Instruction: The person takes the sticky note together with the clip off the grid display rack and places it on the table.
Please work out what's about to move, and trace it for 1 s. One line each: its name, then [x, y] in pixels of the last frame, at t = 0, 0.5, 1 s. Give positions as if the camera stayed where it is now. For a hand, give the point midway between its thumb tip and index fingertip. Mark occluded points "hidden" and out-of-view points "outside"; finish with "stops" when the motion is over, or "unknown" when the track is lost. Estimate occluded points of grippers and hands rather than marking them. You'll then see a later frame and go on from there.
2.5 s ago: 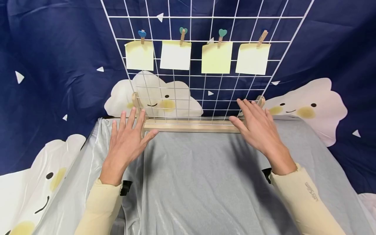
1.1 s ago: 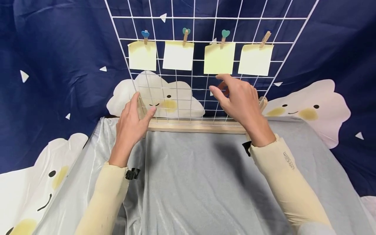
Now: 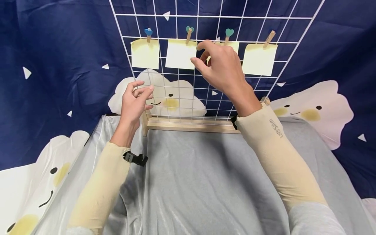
left hand: [153, 84] [150, 74] [146, 67]
right hand: [199, 53] [181, 44] [164, 33]

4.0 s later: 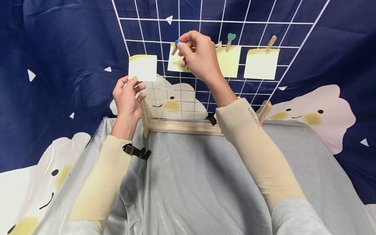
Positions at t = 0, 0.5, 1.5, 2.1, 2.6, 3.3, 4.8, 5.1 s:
yellow sticky note: [143, 68] [140, 72] [137, 91] [132, 105] [132, 113] [134, 125] [133, 141] [132, 143]
wooden clip with blue heart: [176, 47] [190, 55] [222, 74] [243, 87] [253, 101] [265, 117] [270, 141] [271, 145]
left hand: [140, 78] [137, 83] [132, 99] [129, 113] [127, 121] [128, 133] [127, 145] [126, 146]
right hand: [182, 43] [198, 52] [229, 70] [250, 84] [261, 99] [271, 115] [276, 139] [277, 144]

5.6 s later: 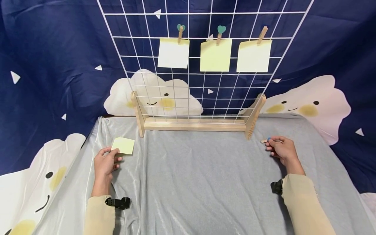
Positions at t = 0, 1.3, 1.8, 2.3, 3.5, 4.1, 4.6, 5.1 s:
left hand: [121, 148] [116, 152] [122, 147] [129, 140] [141, 123] [150, 110] [153, 106] [158, 98]
right hand: [272, 139] [274, 127] [270, 116] [265, 107] [248, 84] [232, 69] [224, 62] [215, 53]

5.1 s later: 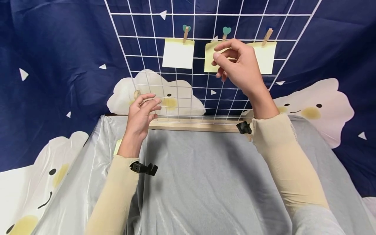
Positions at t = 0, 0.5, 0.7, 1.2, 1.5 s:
left hand: [162, 98] [168, 86] [172, 83] [172, 70] [172, 66]
right hand: [219, 54] [210, 45] [207, 41] [198, 33] [192, 28]

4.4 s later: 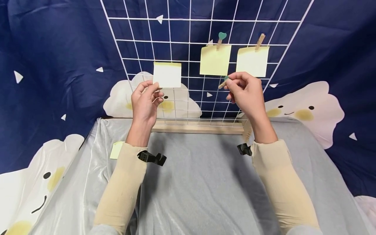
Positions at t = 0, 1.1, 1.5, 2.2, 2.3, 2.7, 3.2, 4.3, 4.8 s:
yellow sticky note: [167, 74] [161, 95] [159, 99] [159, 116] [158, 118] [156, 127] [154, 135] [152, 144] [152, 144]
wooden clip with teal heart: [224, 83] [246, 97] [248, 102] [260, 114] [261, 116] [261, 124] [261, 133] [259, 141] [259, 140]
left hand: [161, 83] [152, 104] [151, 109] [150, 125] [150, 127] [149, 135] [147, 143] [147, 150] [145, 151]
right hand: [231, 79] [253, 95] [257, 100] [268, 114] [269, 115] [269, 123] [268, 132] [265, 140] [266, 138]

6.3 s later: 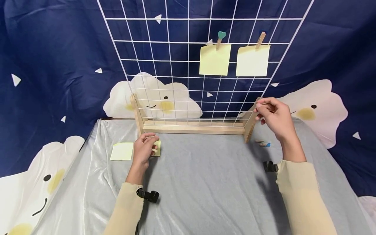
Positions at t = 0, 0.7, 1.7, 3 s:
left hand: [161, 136] [176, 122] [186, 106] [202, 83]
right hand: [260, 104] [252, 90] [243, 68] [232, 41]

